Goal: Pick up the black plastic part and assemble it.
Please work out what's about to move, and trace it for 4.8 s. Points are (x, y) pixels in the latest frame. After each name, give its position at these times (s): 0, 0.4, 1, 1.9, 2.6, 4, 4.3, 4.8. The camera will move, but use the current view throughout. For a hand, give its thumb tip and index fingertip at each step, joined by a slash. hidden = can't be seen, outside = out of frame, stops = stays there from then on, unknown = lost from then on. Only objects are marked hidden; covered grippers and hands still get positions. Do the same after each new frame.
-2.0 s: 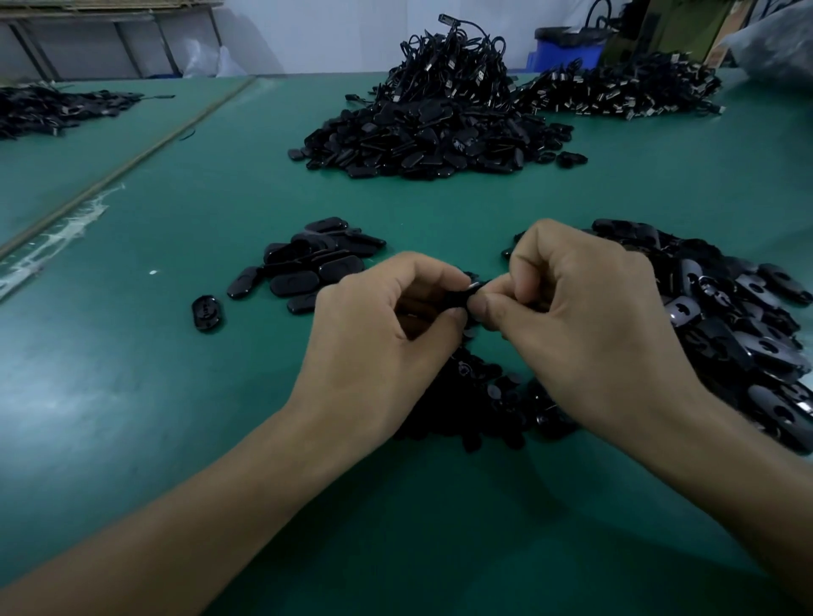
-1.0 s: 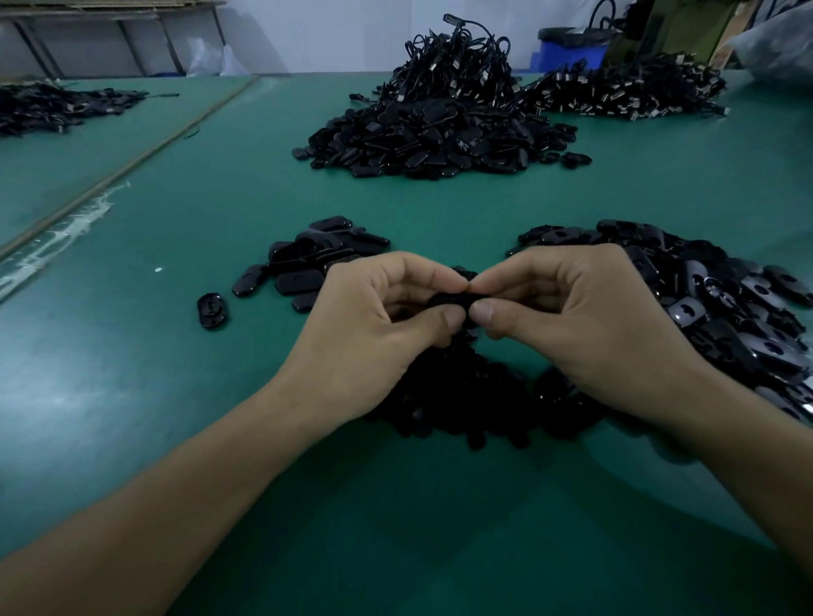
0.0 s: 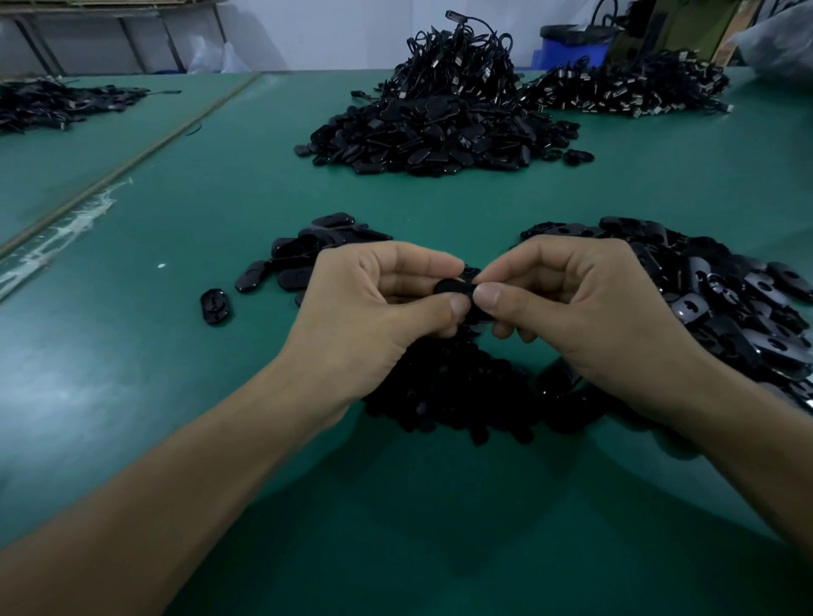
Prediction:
black oval plastic shell: (461, 292) (462, 287) (462, 273) (459, 284) (463, 280) (464, 292) (467, 291) (478, 302)
left hand: (464, 310)/(462, 277) (460, 304)/(457, 272) (456, 289)/(456, 265) (470, 302)/(475, 273) (462, 299)/(478, 273) (467, 313)/(463, 277) (470, 314)/(470, 275) (474, 314)/(480, 286)
right hand: (473, 297)/(476, 294) (476, 304)/(473, 282) (481, 275)/(482, 274) (477, 287)/(466, 283) (468, 286)/(495, 279) (480, 299)/(483, 292) (486, 301)/(492, 293) (468, 332)/(490, 313)

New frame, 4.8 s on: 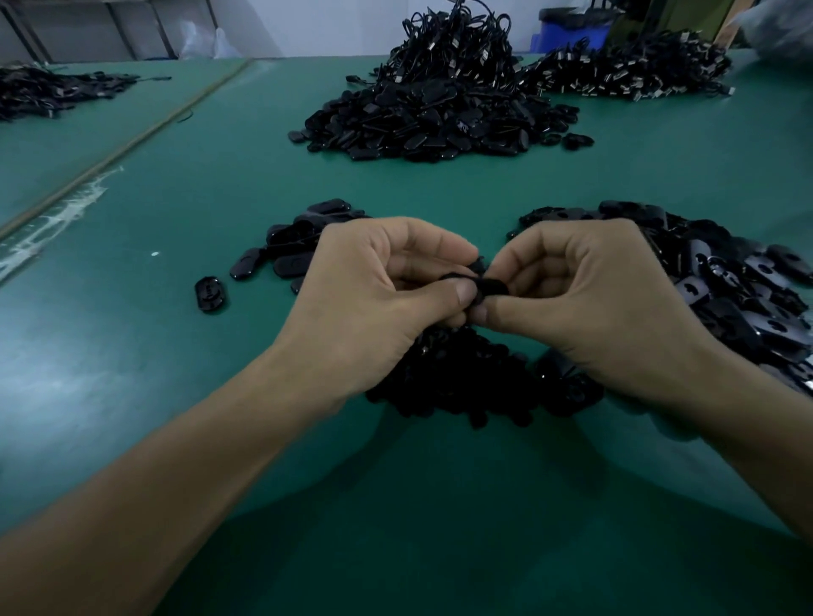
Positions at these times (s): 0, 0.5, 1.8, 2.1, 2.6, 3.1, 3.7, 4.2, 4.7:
black oval plastic shell: (475, 285) (459, 271) (452, 249) (457, 250) (462, 259) (459, 272) (455, 277) (437, 278) (450, 282)
left hand: (471, 298)/(477, 268) (458, 284)/(453, 269) (441, 265)/(436, 241) (453, 273)/(449, 238) (470, 279)/(472, 240) (466, 286)/(482, 242) (450, 289)/(476, 256) (446, 281)/(458, 256) (459, 299)/(456, 259)
right hand: (465, 315)/(488, 296) (467, 284)/(461, 260) (488, 258)/(485, 238) (480, 261)/(477, 244) (475, 264)/(475, 259) (474, 275)/(464, 273) (463, 279)/(496, 277) (467, 300)/(472, 296) (474, 281)/(465, 266)

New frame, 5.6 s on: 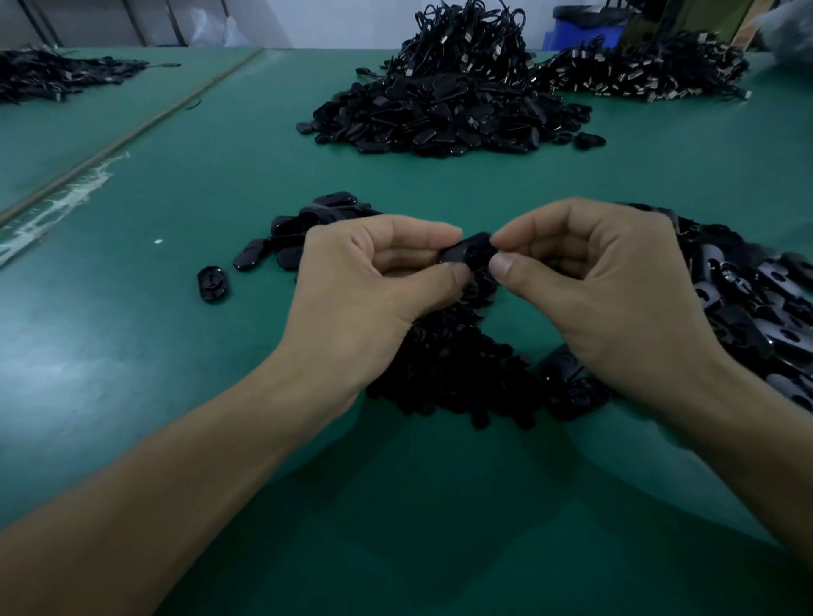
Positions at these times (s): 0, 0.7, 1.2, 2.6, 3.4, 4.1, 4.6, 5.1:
black oval plastic shell: (467, 251) (471, 259) (471, 266) (449, 279) (459, 280) (450, 279) (331, 229) (333, 239)
black oval plastic shell: hidden hidden hidden hidden hidden hidden (550, 280) (527, 274)
left hand: (469, 279)/(468, 243) (473, 283)/(475, 242) (471, 288)/(478, 251) (455, 289)/(477, 264) (461, 295)/(465, 273) (444, 287)/(452, 265) (339, 235)/(324, 210) (344, 247)/(327, 231)
right hand: (487, 257)/(494, 249) (488, 258)/(511, 248) (485, 267)/(511, 263) (469, 293)/(467, 273) (469, 292)/(475, 283) (480, 286)/(463, 269) (551, 280)/(526, 262) (535, 266)/(514, 225)

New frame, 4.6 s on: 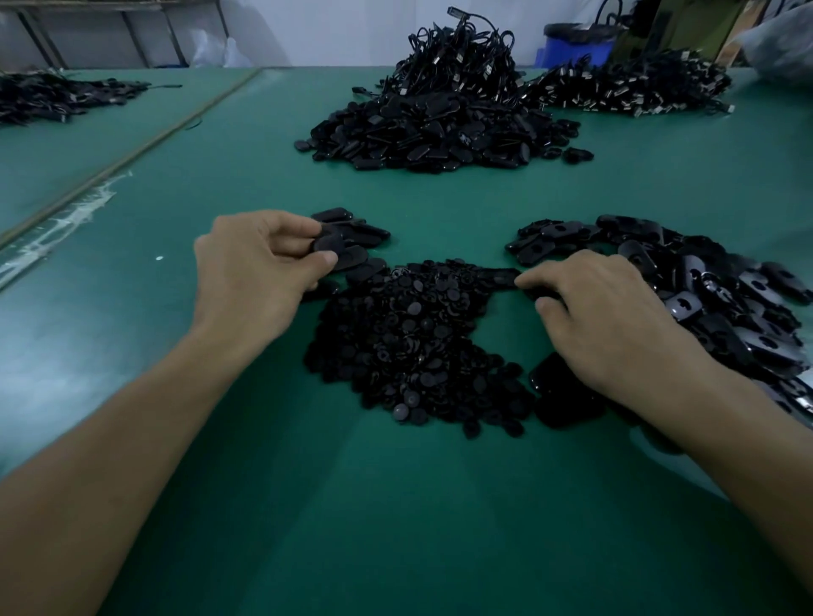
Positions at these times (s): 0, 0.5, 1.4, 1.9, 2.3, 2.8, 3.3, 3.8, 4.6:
black oval plastic shell: (539, 291) (515, 285) (462, 273) (431, 263) (431, 271) (435, 273) (439, 275) (445, 279) (456, 277)
small round black button: hidden hidden hidden hidden hidden hidden (476, 298) (478, 296) (482, 275)
left hand: (334, 249)/(319, 227) (339, 261)/(323, 246) (446, 279)/(446, 263) (420, 263)/(424, 247) (417, 271)/(424, 255) (422, 271)/(429, 258) (427, 275)/(433, 261) (432, 278)/(437, 264) (451, 281)/(456, 261)
right hand: (539, 291)/(515, 274) (523, 277)/(502, 239) (477, 274)/(485, 267) (458, 355)/(473, 356) (464, 349)/(468, 349) (470, 307)/(482, 319) (476, 302)/(466, 295) (476, 309)/(475, 297) (482, 280)/(484, 274)

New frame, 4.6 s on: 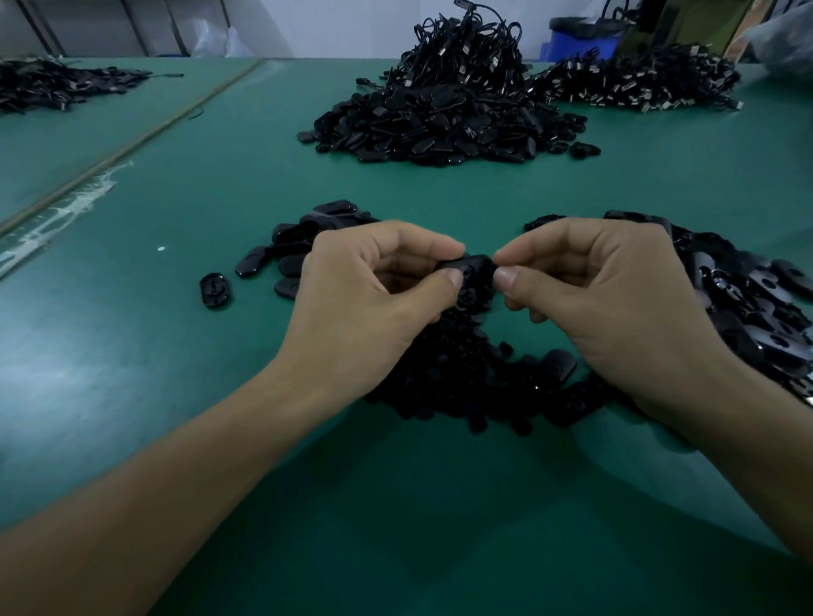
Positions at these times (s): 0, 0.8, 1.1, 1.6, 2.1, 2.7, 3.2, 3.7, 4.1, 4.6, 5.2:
black oval plastic shell: (465, 269) (467, 278) (460, 283) (462, 290) (447, 291) (457, 291) (459, 290) (458, 293) (452, 294) (417, 265) (347, 249)
black oval plastic shell: hidden hidden hidden hidden hidden hidden hidden hidden hidden (504, 276) (512, 295)
left hand: (460, 274)/(466, 253) (471, 288)/(479, 261) (464, 293)/(480, 269) (456, 299)/(475, 274) (456, 299)/(468, 279) (461, 300)/(466, 276) (462, 303)/(465, 280) (461, 305)/(463, 285) (455, 301)/(463, 285) (412, 271)/(416, 250) (355, 252)/(336, 238)
right hand: (491, 273)/(494, 266) (483, 279)/(478, 278) (477, 286)/(468, 279) (471, 292)/(498, 304) (470, 305)/(483, 303) (469, 306)/(466, 291) (469, 300)/(475, 295) (468, 303)/(467, 297) (468, 301)/(465, 295) (499, 286)/(481, 255) (529, 288)/(522, 297)

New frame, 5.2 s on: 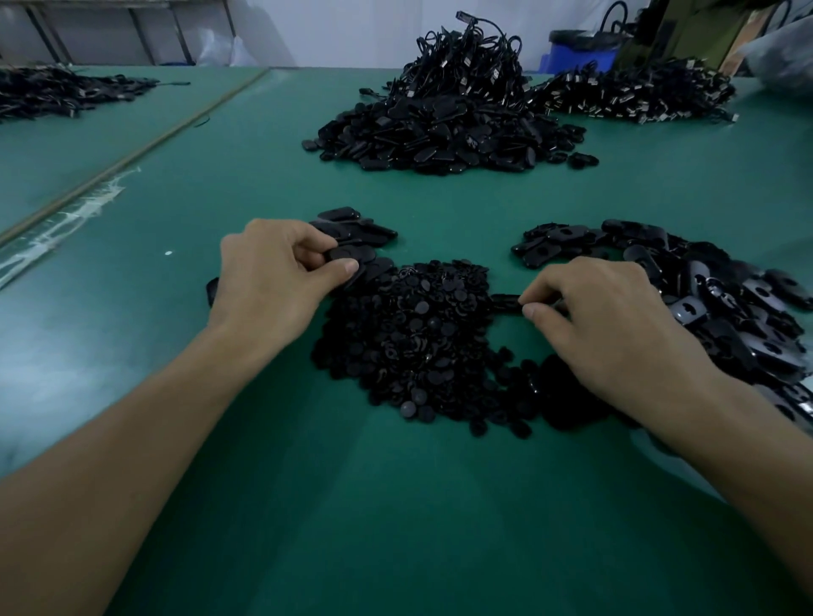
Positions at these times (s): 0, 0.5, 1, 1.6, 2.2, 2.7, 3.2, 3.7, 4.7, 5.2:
black oval plastic shell: (511, 302) (486, 284) (471, 284) (467, 272) (420, 248) (435, 261) (441, 273) (455, 278) (464, 302) (460, 309)
small round black button: hidden hidden hidden hidden hidden (490, 304) (483, 293) (480, 289) hidden hidden
left hand: (357, 259)/(339, 244) (394, 259)/(397, 263) (453, 284)/(461, 276) (459, 291)/(451, 252) (411, 250)/(433, 241) (420, 269)/(432, 246) (427, 280)/(440, 259) (447, 291)/(463, 261) (461, 313)/(485, 286) (465, 314)/(494, 288)
right hand: (527, 295)/(521, 304) (505, 274)/(495, 282) (480, 284)/(472, 281) (482, 290)/(478, 284) (475, 356)/(495, 353) (483, 303)/(496, 313) (487, 292)/(478, 293) (479, 293)/(480, 287) (476, 305)/(508, 293) (480, 310)/(516, 291)

